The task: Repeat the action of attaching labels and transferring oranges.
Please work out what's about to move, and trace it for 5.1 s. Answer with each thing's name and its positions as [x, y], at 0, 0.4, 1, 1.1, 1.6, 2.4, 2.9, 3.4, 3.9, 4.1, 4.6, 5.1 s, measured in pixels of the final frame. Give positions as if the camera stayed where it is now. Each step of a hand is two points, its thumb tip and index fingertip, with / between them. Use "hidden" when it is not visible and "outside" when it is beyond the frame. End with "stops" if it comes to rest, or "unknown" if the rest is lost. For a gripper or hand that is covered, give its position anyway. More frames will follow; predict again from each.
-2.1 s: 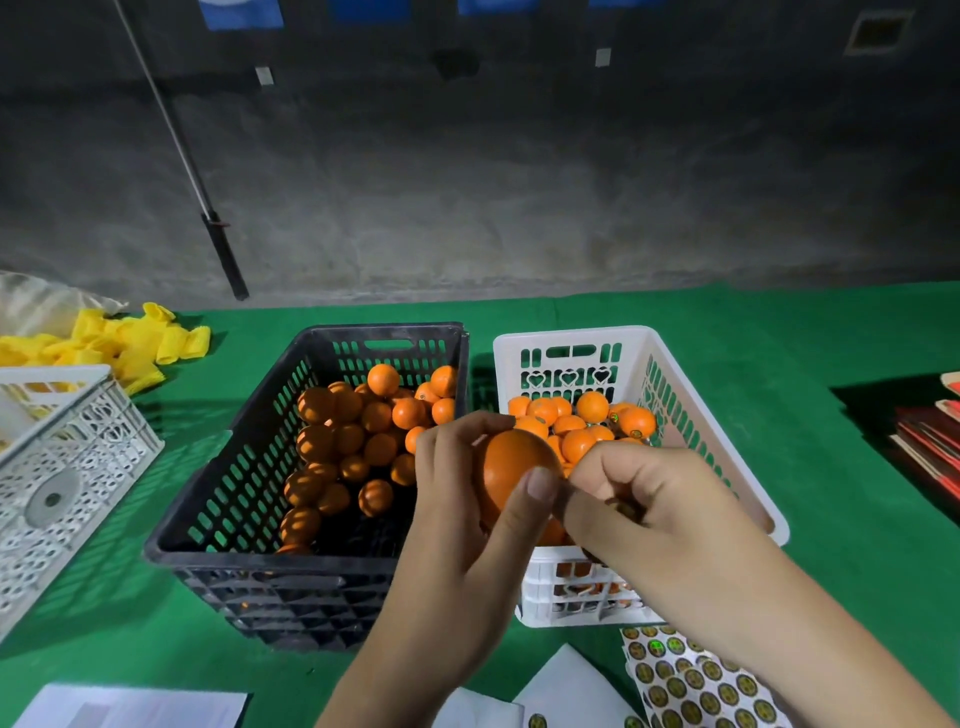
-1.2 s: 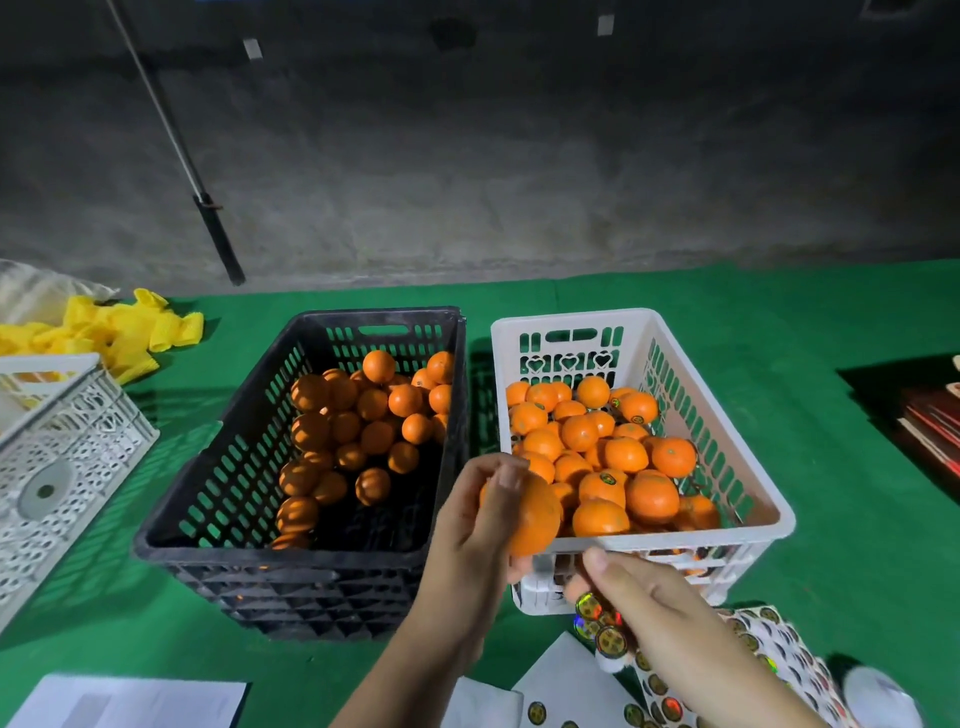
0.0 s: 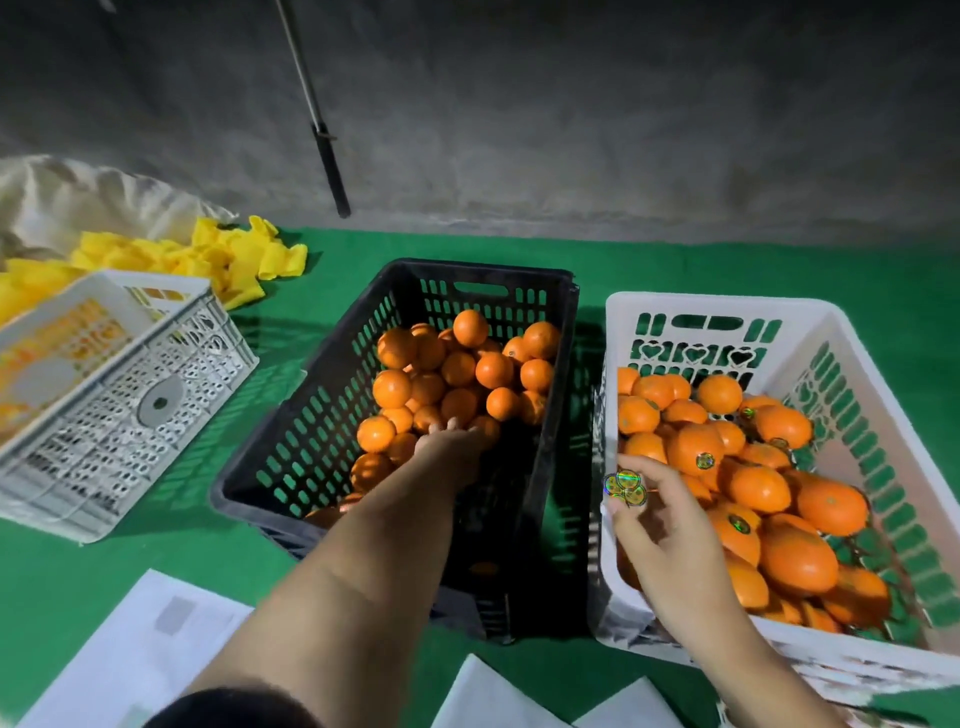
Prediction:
orange: hidden hidden [563, 565] [572, 607] [591, 681] [591, 687] [588, 681] [553, 630] [562, 626] [563, 623] [574, 633] [583, 638]
bunch of round holographic stickers: [626, 488] [618, 486] [655, 511] [665, 541] [654, 714] outside outside [711, 608] [707, 554] [672, 585] [675, 583] [720, 582]
right hand: [610, 504]/[614, 461] [602, 503]/[603, 461] [640, 520]/[664, 467] [649, 558]/[675, 491] [646, 694]/[630, 695] outside/[607, 708] [652, 710]/[616, 699] [676, 673]/[695, 581] [608, 660]/[712, 525] [609, 643]/[654, 538] [622, 643]/[655, 552] [657, 647]/[707, 553]

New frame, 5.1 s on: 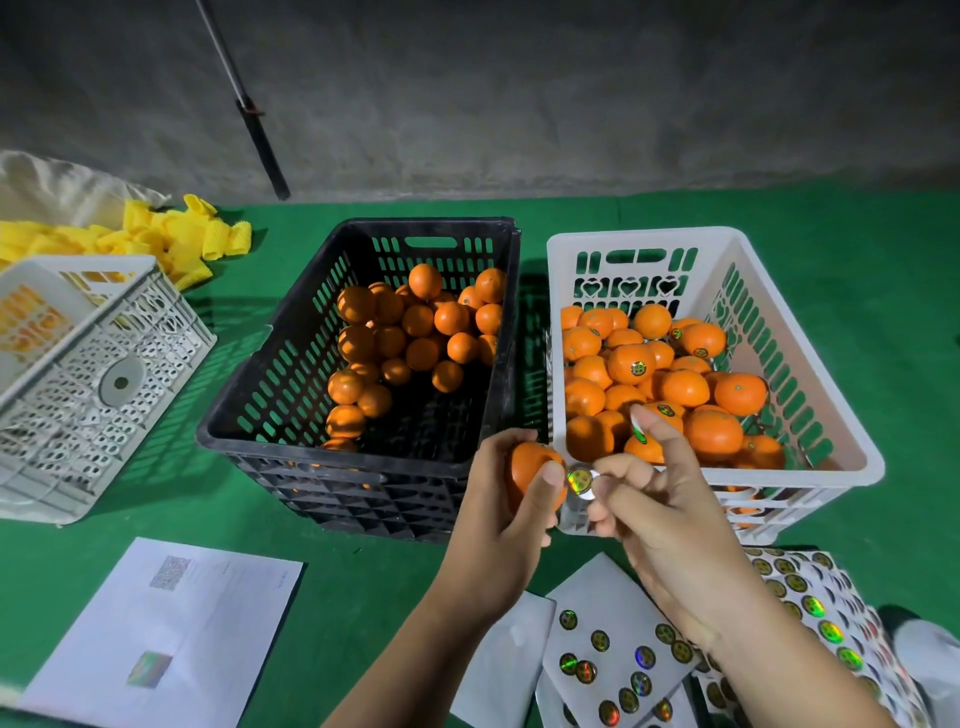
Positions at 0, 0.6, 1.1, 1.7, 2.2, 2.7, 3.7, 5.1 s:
orange: [534, 476] [558, 562] [557, 552] [540, 528] [544, 529] [546, 529] [546, 528] [540, 508]
bunch of round holographic stickers: [638, 428] [638, 442] [637, 445] [615, 429] [613, 432] [602, 442] [679, 443] [615, 507]
left hand: [557, 465]/[541, 436] [577, 493]/[585, 516] [577, 505]/[587, 515] [581, 511]/[588, 522] [589, 517]/[583, 525] [591, 515]/[586, 526] [586, 526]/[584, 543] [542, 470]/[577, 491]
right hand: [594, 486]/[627, 409] [605, 517]/[641, 419] [587, 520]/[632, 424] [585, 520]/[618, 409] [594, 519]/[614, 414] [598, 528]/[601, 425] [633, 496]/[674, 429] [587, 585]/[618, 486]

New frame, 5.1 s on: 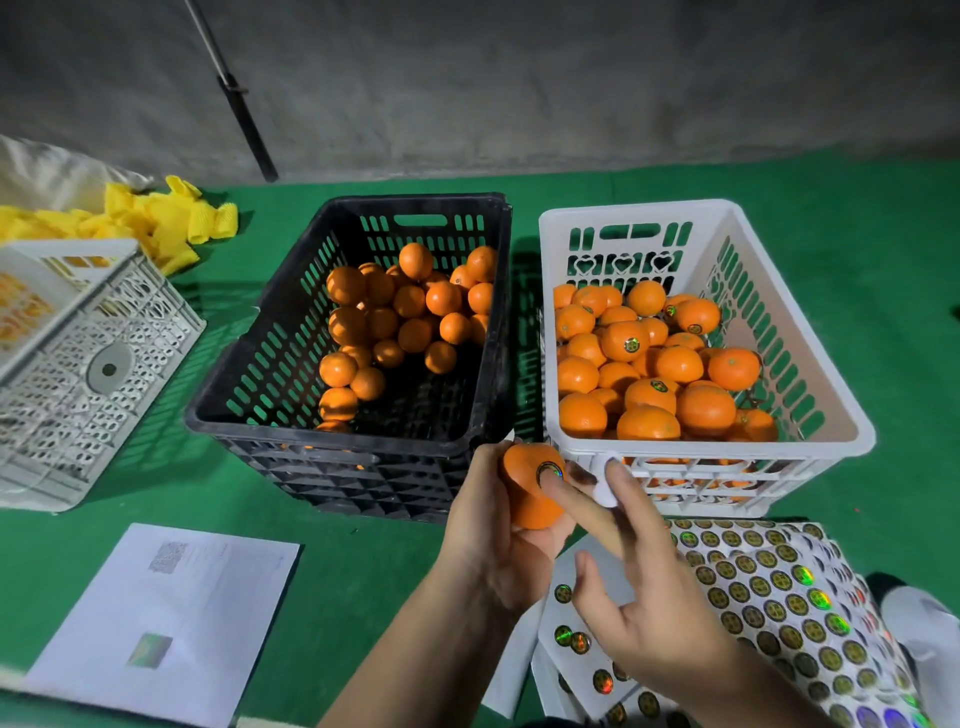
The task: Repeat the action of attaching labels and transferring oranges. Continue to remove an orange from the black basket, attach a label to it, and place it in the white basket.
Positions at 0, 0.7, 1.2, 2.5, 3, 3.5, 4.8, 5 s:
orange: [533, 485] [538, 487] [612, 393] [614, 365] stops
orange: hidden hidden hidden hidden hidden [426, 362] [542, 459] [530, 454]
bunch of round holographic stickers: [606, 480] [592, 474] [692, 309] [548, 331] [550, 336] [555, 319] [593, 360] [571, 409]
left hand: [534, 446]/[569, 466] [534, 442]/[575, 464] [500, 389]/[515, 377] unknown
right hand: [579, 557]/[609, 459] [562, 555]/[584, 457] [593, 397]/[690, 302] [522, 383]/[538, 316] [523, 383]/[540, 325] [528, 368]/[557, 303] [571, 465]/[595, 342] [573, 506]/[575, 379]

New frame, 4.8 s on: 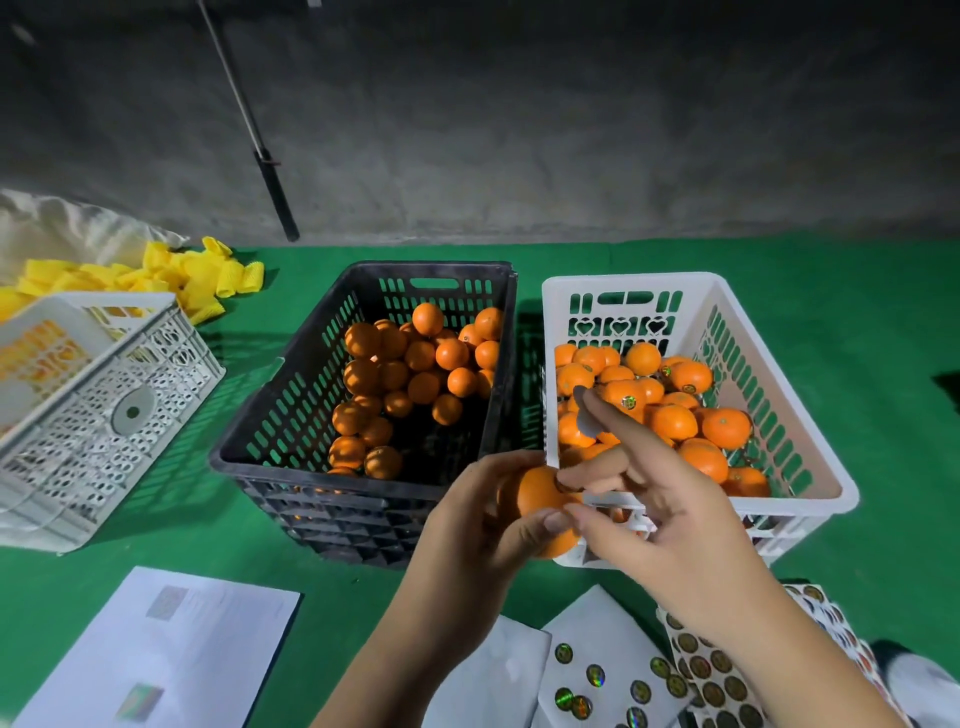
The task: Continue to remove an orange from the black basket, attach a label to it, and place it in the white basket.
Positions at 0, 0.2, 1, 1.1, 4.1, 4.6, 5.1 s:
orange: [543, 509] [532, 503] [536, 526] [537, 534] [666, 386] stops
orange: hidden hidden hidden hidden [444, 409] [518, 478] [539, 506]
bunch of round holographic stickers: [586, 413] [568, 455] [573, 465] [566, 466] [574, 420] [595, 447] [570, 487]
left hand: [568, 515]/[545, 458] [540, 503]/[527, 457] [528, 512]/[532, 478] [533, 513]/[535, 480] [456, 424]/[444, 409] [559, 495]/[529, 447] [550, 490]/[550, 457]
right hand: [569, 508]/[588, 398] [570, 544]/[570, 428] [527, 578]/[574, 447] [504, 589]/[565, 453] [573, 419]/[574, 422] [601, 455]/[588, 446] [569, 491]/[558, 505]

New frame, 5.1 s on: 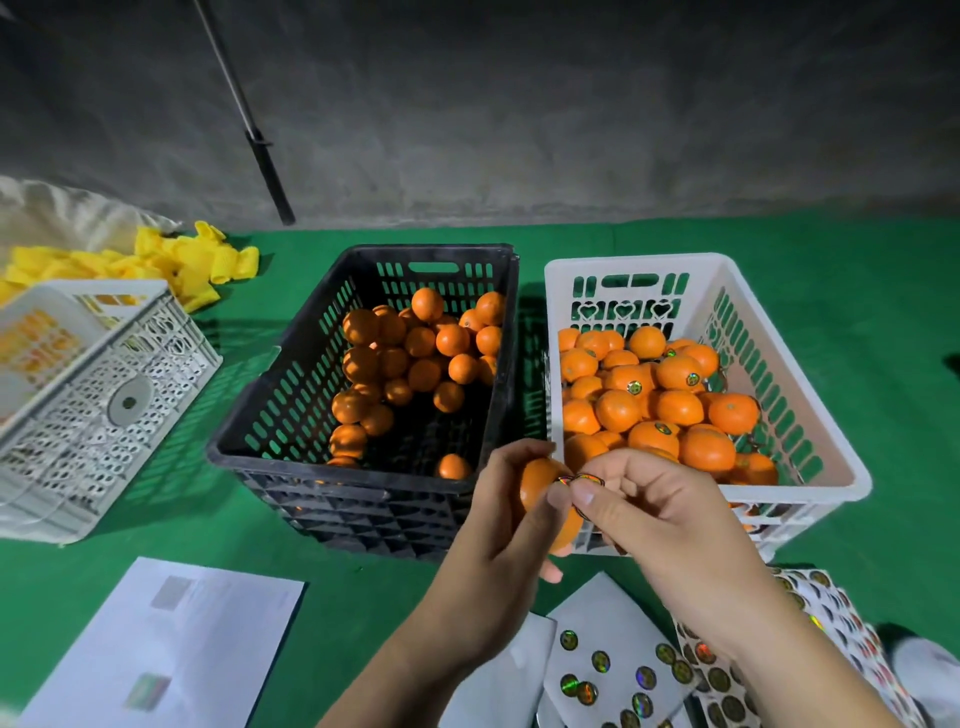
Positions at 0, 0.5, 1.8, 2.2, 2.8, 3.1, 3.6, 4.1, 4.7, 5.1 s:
orange: [547, 501] [483, 479] hidden hidden hidden hidden hidden hidden hidden hidden
orange: [453, 467] hidden hidden [459, 467] [452, 401] [448, 358] [528, 460] [539, 476] [519, 459] [555, 491]
bunch of round holographic stickers: [581, 482] [692, 422] hidden [563, 395] [565, 397] [569, 389] [572, 433] [575, 474] [592, 438] [602, 415]
left hand: [559, 485]/[558, 450] [489, 461]/[499, 438] [481, 428]/[472, 440] [503, 430]/[476, 423] [485, 447]/[473, 423] [482, 354]/[451, 327] [586, 501]/[535, 406] [528, 445]/[561, 444] [539, 466]/[539, 435] [587, 483]/[598, 464]
right hand: [579, 486]/[567, 501] [691, 424]/[684, 434] [626, 362]/[661, 328] [566, 394]/[558, 390] [570, 393]/[569, 391] [577, 385]/[573, 382] [580, 435]/[580, 425] [586, 470]/[584, 471] [636, 447]/[638, 448] [583, 458]/[597, 413]

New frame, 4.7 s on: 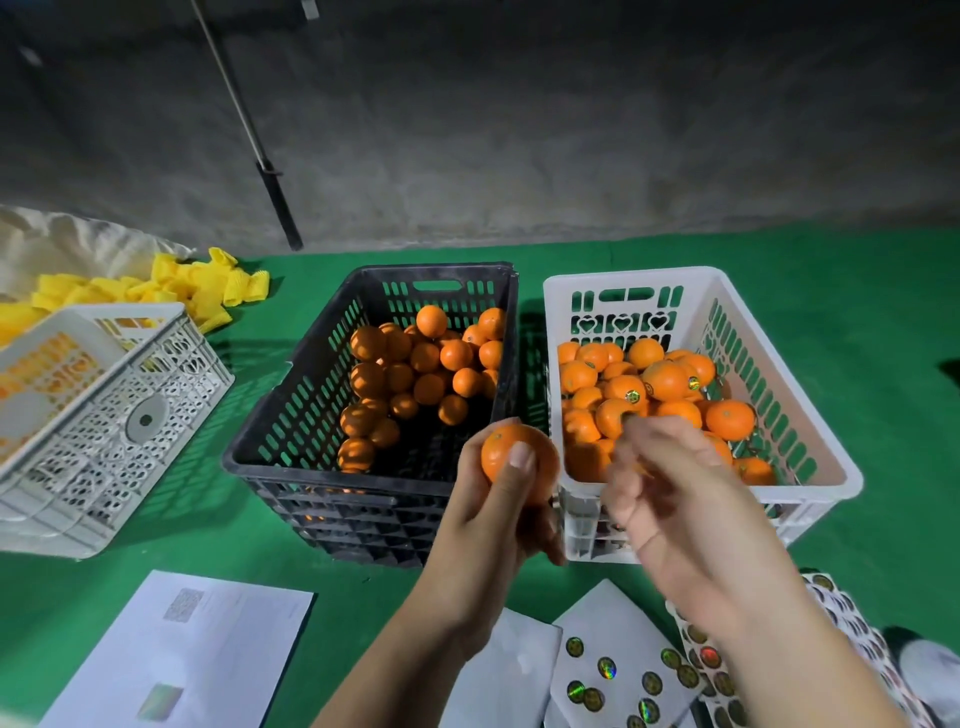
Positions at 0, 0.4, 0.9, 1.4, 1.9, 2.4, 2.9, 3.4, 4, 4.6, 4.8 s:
orange: [519, 461] [554, 493] [617, 452] [658, 408] stops
orange: hidden hidden hidden hidden [384, 426] [439, 375] [510, 430] [519, 364] [464, 402] hidden hidden
bunch of round holographic stickers: [584, 435] [593, 413] [624, 365] [527, 389] [489, 392] [519, 416] hidden hidden hidden hidden hidden
left hand: [535, 460]/[535, 434] [580, 474]/[592, 460] [624, 463]/[604, 402] [437, 428]/[434, 436] [378, 429]/[378, 397] [453, 391]/[431, 355] [538, 471]/[518, 389] [518, 431]/[507, 308] [466, 475]/[458, 350] [415, 439]/[422, 435] [442, 465]/[439, 453]
right hand: [623, 440]/[626, 441] [575, 452]/[590, 413] [606, 410]/[628, 362] [534, 401]/[529, 391] [506, 434]/[495, 383] [523, 410]/[524, 418] [526, 411]/[534, 426] [467, 332]/[464, 341] [438, 363]/[444, 380] [589, 412]/[646, 374] [537, 421]/[569, 383]

